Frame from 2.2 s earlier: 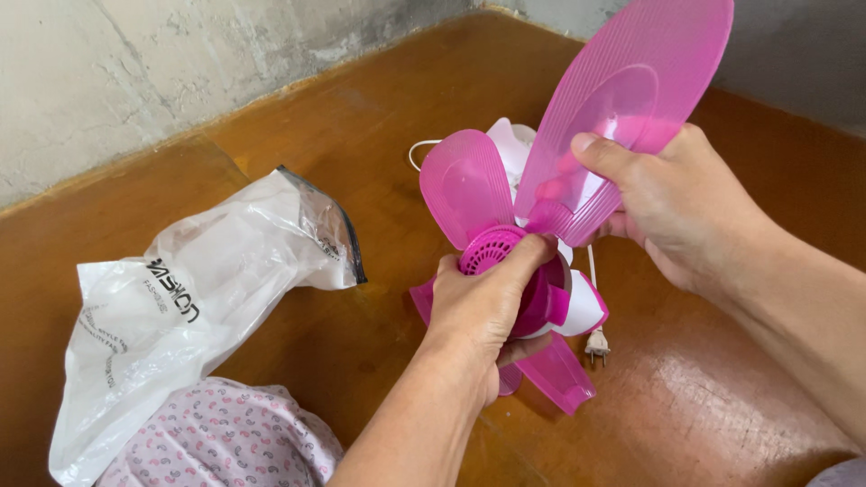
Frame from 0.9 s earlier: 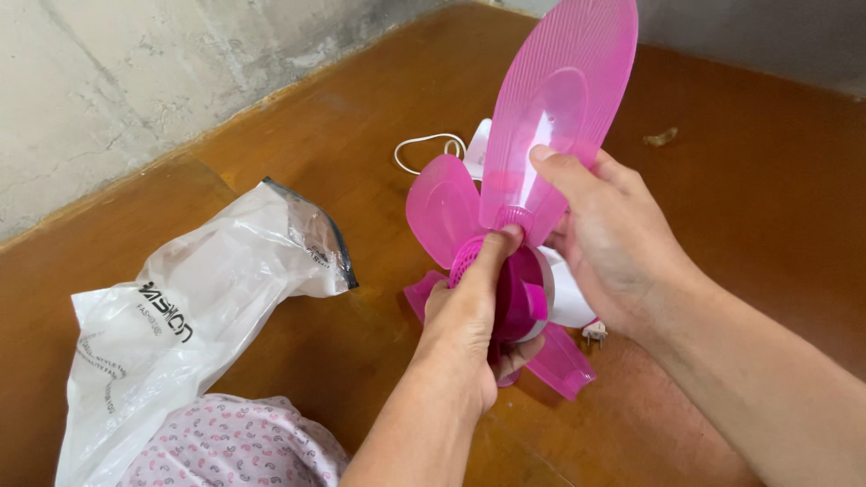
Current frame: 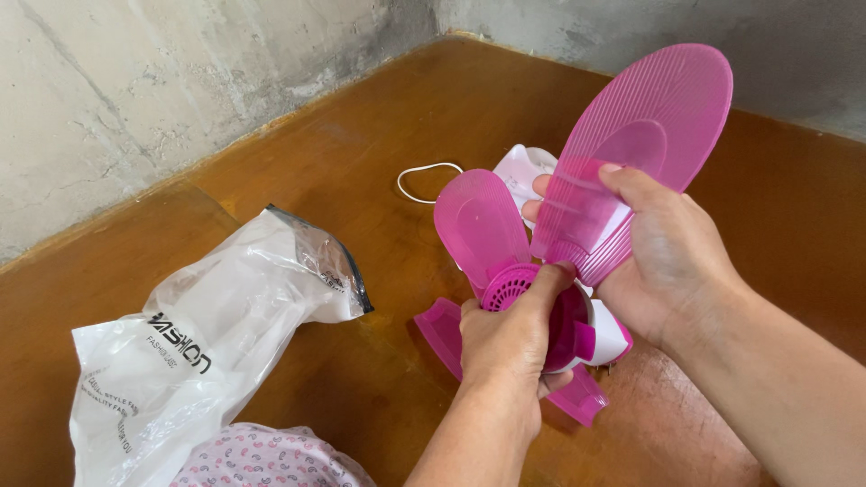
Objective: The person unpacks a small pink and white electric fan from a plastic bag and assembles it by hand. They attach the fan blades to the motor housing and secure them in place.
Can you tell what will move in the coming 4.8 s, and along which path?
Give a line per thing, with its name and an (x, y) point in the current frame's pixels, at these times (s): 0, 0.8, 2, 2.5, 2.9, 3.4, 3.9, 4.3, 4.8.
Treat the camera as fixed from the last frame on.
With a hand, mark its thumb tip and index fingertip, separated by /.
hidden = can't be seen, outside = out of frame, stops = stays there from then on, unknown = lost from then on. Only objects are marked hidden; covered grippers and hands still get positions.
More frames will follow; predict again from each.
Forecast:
pink and white fan motor housing: (552, 318) (540, 334) (536, 336) (552, 330) (552, 329) (557, 324) (527, 330) (519, 338) (465, 284)
translucent pink fan blade: (632, 160) (618, 173) (601, 169) (632, 173) (639, 172) (641, 163) (610, 182) (614, 192) (495, 138)
left hand: (567, 254)/(519, 295) (553, 271)/(503, 310) (541, 273)/(485, 318) (563, 276)/(488, 313) (568, 274)/(494, 308) (576, 282)/(487, 318) (543, 276)/(474, 305) (532, 285)/(475, 306) (456, 224)/(440, 257)
right hand: (613, 168)/(582, 174) (602, 187)/(573, 185) (584, 185)/(551, 182) (608, 188)/(581, 184) (619, 188)/(590, 180) (620, 168)/(582, 167) (582, 204)/(548, 206) (650, 130)/(620, 129) (572, 344)/(583, 331)

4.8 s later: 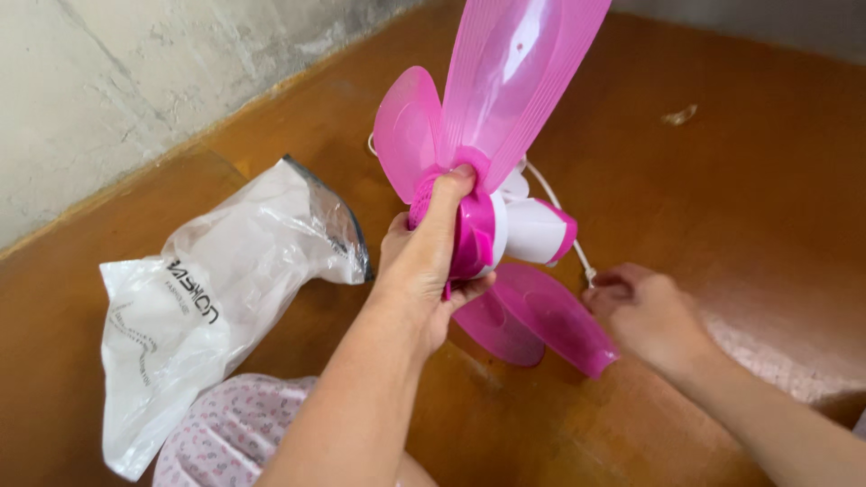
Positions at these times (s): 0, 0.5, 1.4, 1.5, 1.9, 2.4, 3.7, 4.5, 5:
pink and white fan motor housing: (476, 227) (495, 290) (541, 272) (543, 274) (540, 270) (565, 281) (549, 254) (554, 243) (560, 248)
translucent pink fan blade: (511, 68) (571, 148) (605, 116) (604, 123) (595, 118) (595, 111) (510, 84) (496, 90) (489, 103)
translucent pink fan blade: (552, 315) (552, 315) (583, 262) (592, 271) (593, 271) (670, 240) (729, 84) (769, 82) (753, 100)
left hand: (466, 160)/(453, 203) (509, 243)/(439, 280) (553, 213)/(488, 258) (554, 214)/(479, 263) (550, 213)/(489, 261) (569, 220)/(506, 252) (530, 182)/(533, 226) (523, 177)/(524, 231) (520, 181)/(534, 224)
right hand: (590, 298)/(602, 286) (578, 372)/(605, 311) (604, 312)/(607, 327) (609, 310)/(609, 321) (607, 299)/(607, 310) (720, 213)/(662, 265) (699, 128)/(707, 111) (694, 143)/(706, 126) (690, 147)/(699, 128)

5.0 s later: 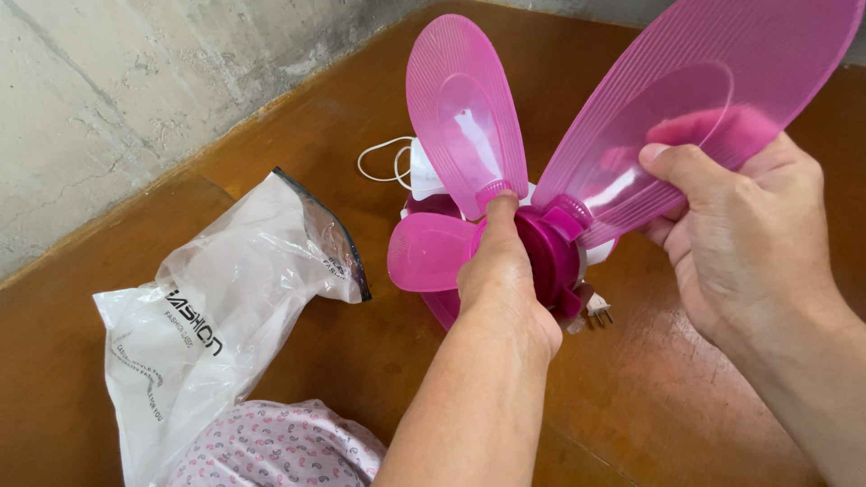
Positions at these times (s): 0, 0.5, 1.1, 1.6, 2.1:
pink and white fan motor housing: (544, 254) (545, 255) (541, 249) (542, 246) (533, 235)
translucent pink fan blade: (465, 119) (463, 124) (455, 127) (461, 122) (476, 89)
translucent pink fan blade: (687, 115) (689, 113) (682, 103) (690, 96) (691, 98)
left hand: (499, 192)/(518, 232) (500, 193)/(521, 233) (495, 193)/(524, 228) (498, 184)/(527, 225) (506, 167)/(524, 206)
right hand: (656, 151)/(663, 134) (659, 146)/(669, 132) (649, 149)/(652, 131) (658, 135)/(664, 118) (660, 136)/(656, 106)

